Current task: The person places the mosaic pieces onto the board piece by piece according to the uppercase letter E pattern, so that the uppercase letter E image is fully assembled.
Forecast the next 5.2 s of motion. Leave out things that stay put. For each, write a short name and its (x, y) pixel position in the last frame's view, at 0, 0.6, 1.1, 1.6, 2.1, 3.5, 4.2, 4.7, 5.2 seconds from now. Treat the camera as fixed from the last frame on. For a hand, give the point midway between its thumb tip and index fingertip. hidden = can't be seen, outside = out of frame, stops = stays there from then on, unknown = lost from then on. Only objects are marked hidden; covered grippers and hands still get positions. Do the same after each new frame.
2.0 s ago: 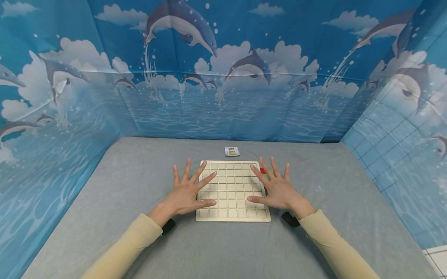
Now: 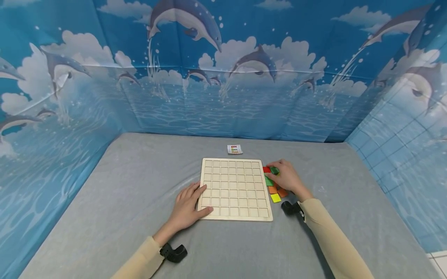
red square mosaic tile: (267, 170) (268, 169) (268, 170) (269, 167) (243, 165) (224, 169) stops
right hand: (274, 170) (274, 171) (275, 171) (274, 169) (251, 166) (232, 168) (236, 172) (260, 176) (287, 185)

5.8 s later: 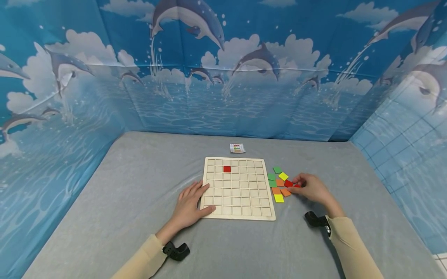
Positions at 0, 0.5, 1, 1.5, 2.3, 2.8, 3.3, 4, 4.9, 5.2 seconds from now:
red square mosaic tile: (288, 184) (289, 184) (289, 184) (289, 184) (251, 169) (235, 169) stops
right hand: (298, 187) (299, 187) (296, 185) (296, 186) (259, 169) (243, 168) (243, 168) (243, 170) (284, 176) (293, 182)

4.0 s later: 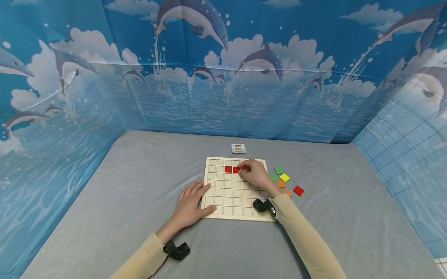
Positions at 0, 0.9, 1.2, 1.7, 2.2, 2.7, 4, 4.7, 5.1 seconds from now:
red square mosaic tile: (298, 191) (298, 191) (298, 191) (299, 189) (299, 189) (301, 188) (253, 172) (244, 170) (244, 169)
right hand: (245, 170) (286, 177) (294, 183) (300, 188) (305, 193) (306, 189) (261, 171) (253, 168) (252, 169)

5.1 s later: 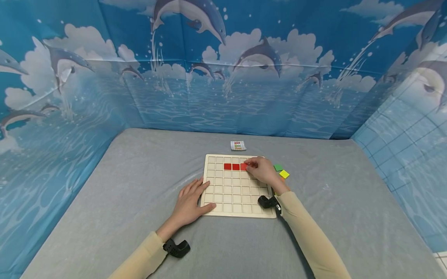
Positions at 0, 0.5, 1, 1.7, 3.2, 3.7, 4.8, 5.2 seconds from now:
yellow square mosaic tile: (284, 174) (284, 174) (284, 174) (284, 174) (283, 175) (281, 173) (243, 177) (230, 175)
right hand: (252, 166) (255, 168) (277, 169) (290, 176) (292, 175) (288, 173) (251, 176) (239, 173)

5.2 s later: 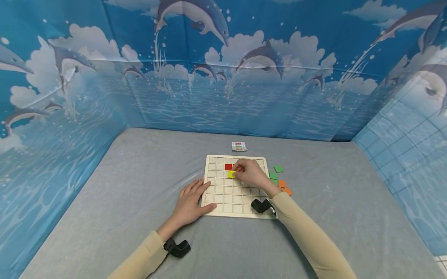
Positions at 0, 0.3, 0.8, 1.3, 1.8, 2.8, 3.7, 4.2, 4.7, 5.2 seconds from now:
green square mosaic tile: (279, 168) (279, 168) (279, 168) (279, 168) (279, 168) (280, 171) (280, 173) (257, 173) (233, 179) (228, 182)
right hand: (240, 174) (236, 173) (236, 173) (236, 176) (250, 172) (285, 171) (288, 172) (265, 175) (242, 179) (237, 181)

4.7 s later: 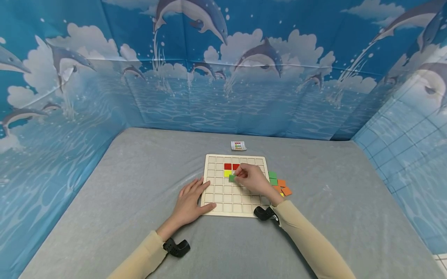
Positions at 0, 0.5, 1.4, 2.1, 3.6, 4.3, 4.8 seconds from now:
green square mosaic tile: (273, 175) (273, 175) (273, 175) (273, 175) (273, 176) (247, 177) (237, 181)
right hand: (242, 178) (237, 180) (238, 182) (273, 172) (281, 175) (256, 176) (245, 180)

